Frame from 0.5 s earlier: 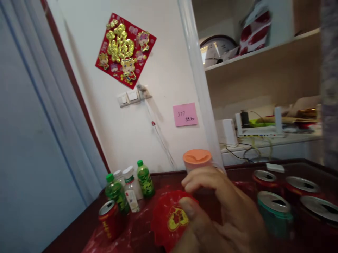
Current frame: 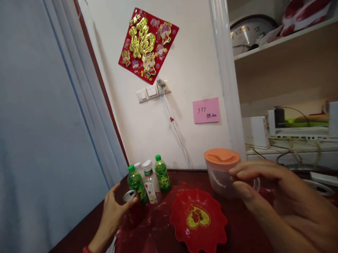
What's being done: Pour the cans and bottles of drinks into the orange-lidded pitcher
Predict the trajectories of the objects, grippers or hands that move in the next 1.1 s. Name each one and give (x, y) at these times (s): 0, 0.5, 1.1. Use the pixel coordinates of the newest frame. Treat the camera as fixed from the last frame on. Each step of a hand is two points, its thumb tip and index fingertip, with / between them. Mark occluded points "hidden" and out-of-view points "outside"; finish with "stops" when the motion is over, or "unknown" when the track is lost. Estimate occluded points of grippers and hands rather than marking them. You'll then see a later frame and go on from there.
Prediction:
red drink can: (132, 207) (153, 203) (185, 197)
right hand: (239, 181)/(238, 176) (248, 157)/(250, 156) (249, 171)/(246, 181)

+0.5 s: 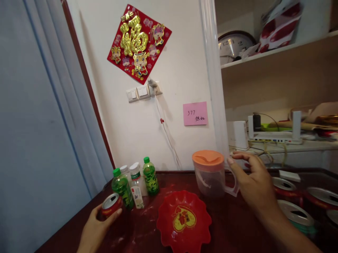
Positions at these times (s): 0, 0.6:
red drink can: (142, 207) (173, 201)
right hand: (231, 159)/(233, 158) (232, 172)/(229, 181)

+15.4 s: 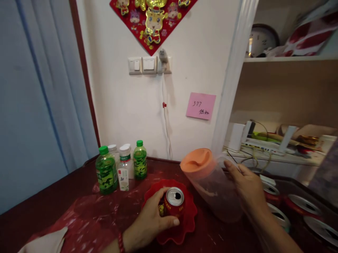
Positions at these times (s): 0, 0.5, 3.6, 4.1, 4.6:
orange-lidded clear pitcher: (212, 185) (201, 169) (209, 164) stops
wide green tea bottle: (107, 171) (107, 171) (107, 171) (104, 174) (116, 164)
green bottle cap: (104, 150) (104, 150) (104, 150) (102, 150) (130, 146)
left hand: (182, 224)/(178, 190) (182, 220)/(177, 188) (137, 170)/(133, 156) (111, 167)/(102, 157) (125, 168)/(115, 148)
right hand: (226, 161)/(229, 173) (225, 166)/(218, 174) (234, 209)/(234, 203) unknown

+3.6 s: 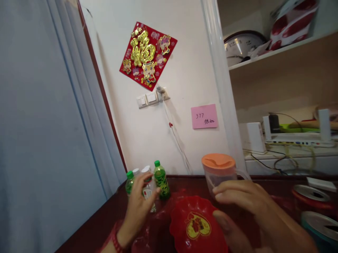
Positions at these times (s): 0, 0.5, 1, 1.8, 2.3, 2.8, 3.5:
wide green tea bottle: (130, 184) (135, 195) (141, 184) (183, 187) (183, 196) (188, 200) (187, 204)
green bottle cap: (129, 174) (130, 174) (149, 168) (205, 185) hidden hidden hidden
left hand: (158, 187)/(153, 176) (139, 188)/(131, 180) (149, 187)/(139, 171) (183, 193)/(189, 176) (186, 192)/(179, 175) (194, 202)/(185, 182) (195, 208)/(189, 185)

